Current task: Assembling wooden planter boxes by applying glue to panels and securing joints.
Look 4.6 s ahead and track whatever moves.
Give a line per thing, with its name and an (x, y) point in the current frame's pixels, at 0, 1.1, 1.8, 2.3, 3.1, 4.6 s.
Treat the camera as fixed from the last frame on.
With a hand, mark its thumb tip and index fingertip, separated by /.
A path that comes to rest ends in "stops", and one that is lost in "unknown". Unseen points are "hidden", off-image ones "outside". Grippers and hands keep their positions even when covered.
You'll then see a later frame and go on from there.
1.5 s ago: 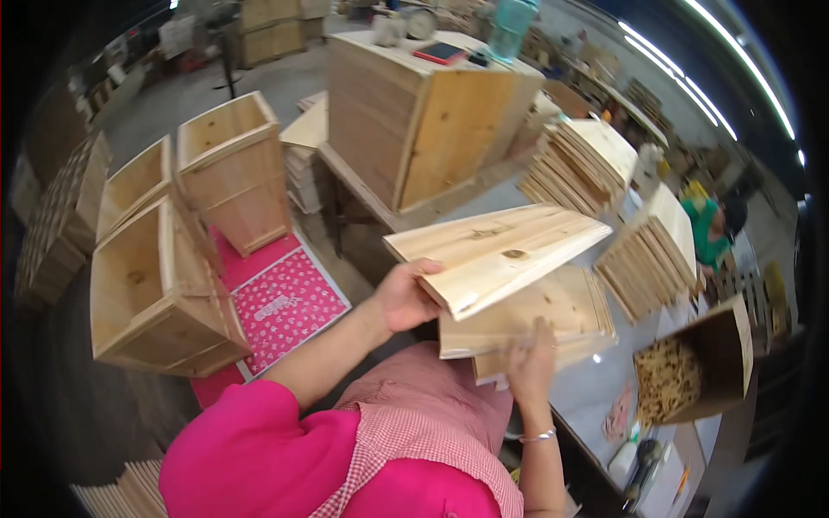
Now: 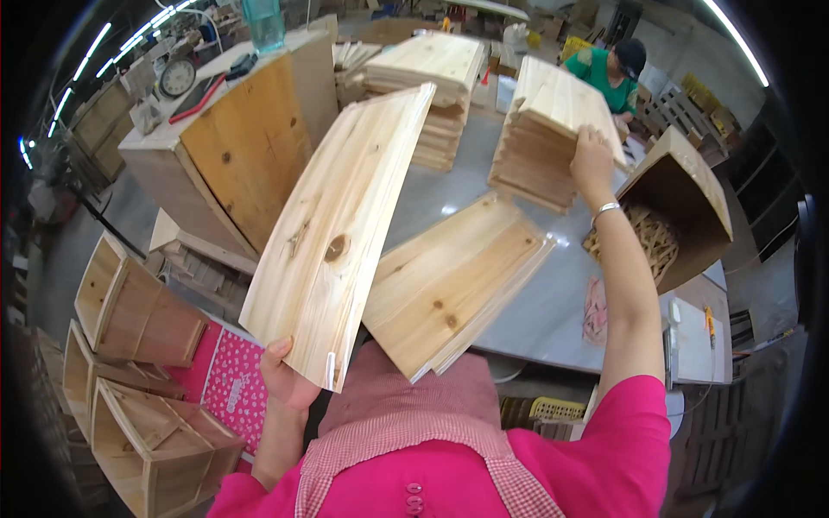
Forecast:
tapered pine panel with dark knot and star-shaped crack: (339, 233) (320, 244) (343, 249) (401, 245) (434, 253) (436, 258)
framed tapered pine panel with two brown knots: (447, 282) (425, 293) (370, 231) stops
tapered pine panel with three small knots: (499, 308) (499, 308) (487, 288) (498, 305) (501, 306) (489, 306)
left hand: (282, 343)/(306, 303) (270, 342)/(290, 313) (281, 357)/(286, 314) (379, 332)/(367, 304) (400, 354)/(397, 342) (412, 346)/(411, 334)
right hand: (581, 148)/(578, 130) (369, 360)/(356, 330) (430, 359)/(430, 314) (469, 380)/(460, 349) (459, 377)/(457, 343) (642, 458)/(646, 453)

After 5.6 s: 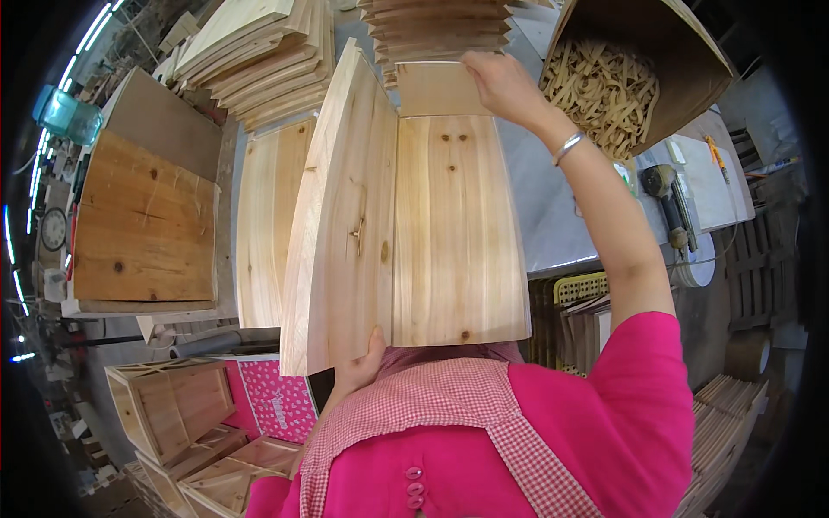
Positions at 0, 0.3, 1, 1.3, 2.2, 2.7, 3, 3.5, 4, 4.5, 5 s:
tapered pine panel with dark knot and star-shaped crack: (345, 220) (350, 220) (355, 226) (360, 216) (362, 253) (362, 253) (362, 253) (368, 254) (376, 243) (372, 240) (336, 451)
tapered pine panel with faint knots and glued edges: hidden hidden outside outside outside (649, 143) (592, 224) (557, 210) (551, 209) stops
left hand: (377, 331)/(374, 322) (383, 335)/(379, 326) (390, 343)/(371, 327) (384, 342)/(372, 324) (343, 361)/(285, 319) (317, 76)/(305, 55) (401, 39)/(384, 26) (395, 54)/(391, 56) (392, 45)/(388, 48) (401, 53)/(395, 50) (372, 31)/(363, 39)
right hand: (471, 68)/(467, 65) (445, 65)/(456, 58) (435, 69)/(450, 60) (436, 66)/(448, 56) outside (609, 298)/(648, 270) (589, 331)/(607, 306) (562, 314)/(573, 292) (554, 324)/(567, 303) (554, 327)/(566, 299) (571, 333)/(573, 292)

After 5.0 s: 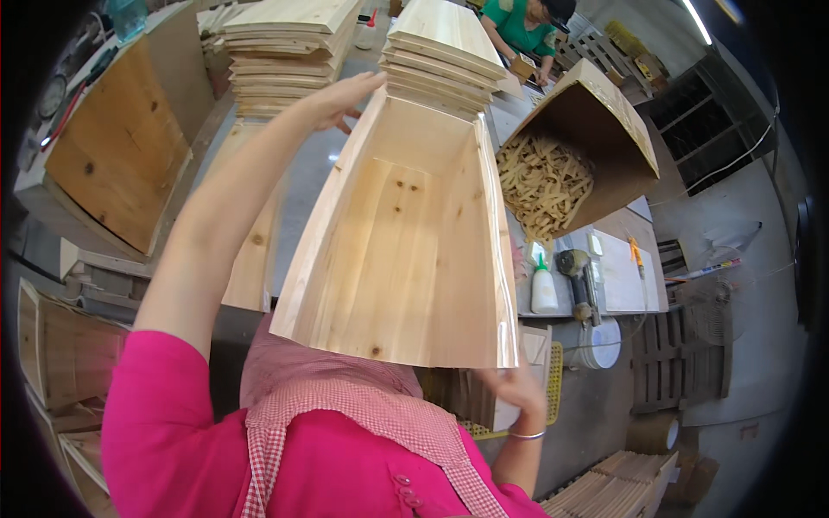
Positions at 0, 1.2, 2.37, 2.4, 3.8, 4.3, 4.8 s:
framed tapered pine panel with two brown knots: (254, 246) (254, 246) (330, 94) (378, 97) (419, 223) (418, 231) (424, 238)
tapered pine panel with faint knots and glued edges: (477, 253) (482, 251) (414, 408) (414, 408) hidden hidden hidden
left hand: (390, 76)/(375, 80) (211, 269)/(212, 270) (240, 317)/(208, 244) (275, 309)/(260, 220) (305, 327)/(306, 273) (303, 331)/(303, 277) (288, 319)/(287, 266)
right hand: (475, 364)/(481, 330) (525, 226)/(503, 215) (496, 474)/(499, 461) outside (448, 318)/(442, 286) (444, 322)/(439, 293) (423, 317)/(425, 293)

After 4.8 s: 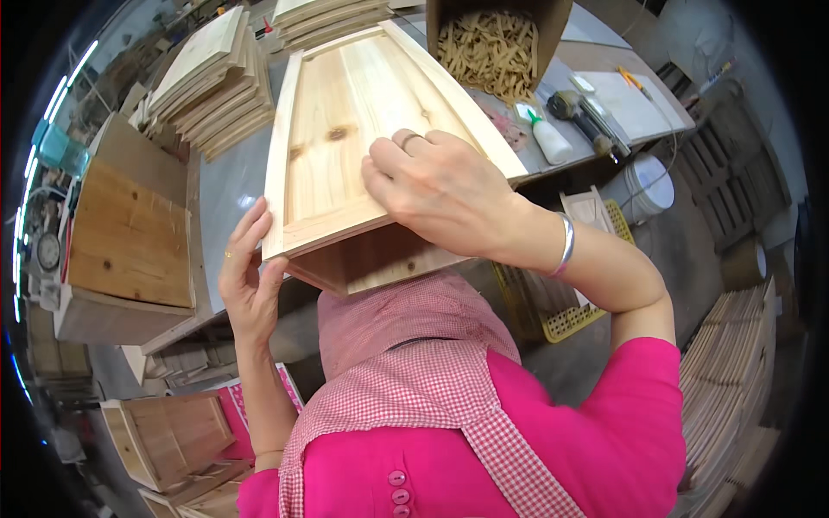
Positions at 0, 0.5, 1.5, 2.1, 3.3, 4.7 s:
framed tapered pine panel with two brown knots: (369, 129) (356, 133) (373, 144) (375, 172) (369, 164) (358, 145)
wide tan rubber band: hidden hidden hidden hidden (460, 48) (338, 203)
left hand: (290, 258)/(269, 215) (306, 265)/(285, 225) (254, 81)/(275, 80) (282, 97)/(299, 102) (300, 111)/(285, 96) (254, 294)/(224, 306)
right hand: (403, 191)/(389, 168) (461, 206)/(452, 154) (513, 213)/(515, 166) (487, 98)/(476, 81) (452, 47)/(459, 52) (595, 157)/(596, 171)

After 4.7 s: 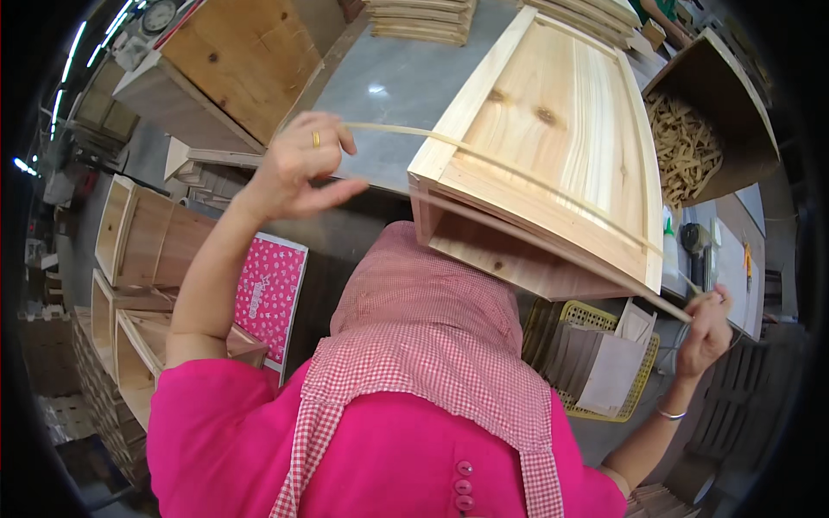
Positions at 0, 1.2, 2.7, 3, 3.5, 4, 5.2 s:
framed tapered pine panel with two brown knots: (557, 136) (568, 116) (549, 104) (538, 95) (560, 143) (572, 129) (563, 126)
wide tan rubber band: (518, 175) hidden (541, 111) (508, 90) (547, 86) (574, 85) (574, 85)
left hand: (355, 185)/(316, 175) (456, 206)/(457, 184) (473, 185)/(464, 122) (474, 183)/(461, 114) (469, 206)/(478, 145) (417, 207)/(428, 148) (434, 200)/(418, 68)
right hand: (703, 307)/(693, 317) (534, 153)/(539, 119) (628, 114)/(635, 100) (541, 106)/(533, 91) (548, 56)/(560, 60) (665, 136)/(667, 139) (694, 68)/(694, 73)

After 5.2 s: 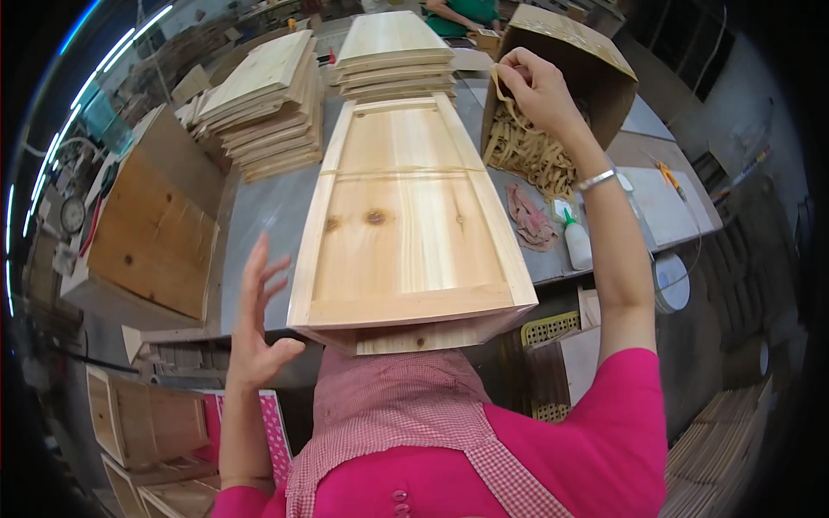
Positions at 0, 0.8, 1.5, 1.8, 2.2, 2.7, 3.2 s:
wide tan rubber band: (500, 88) (378, 347) (406, 318) (450, 362) (389, 398) (383, 433) (408, 261)
left hand: (303, 352)/(261, 244) (304, 377)/(267, 372) (303, 344)/(312, 320) (297, 358)/(308, 290) (398, 447)/(368, 360) (309, 498)/(305, 470) (316, 357)/(324, 343)
right hand: (500, 70)/(505, 74) (480, 426)/(521, 389) (517, 331)/(555, 344) (497, 373)/(552, 348) (389, 430)/(414, 410) (445, 442)/(480, 417) (522, 328)/(530, 331)

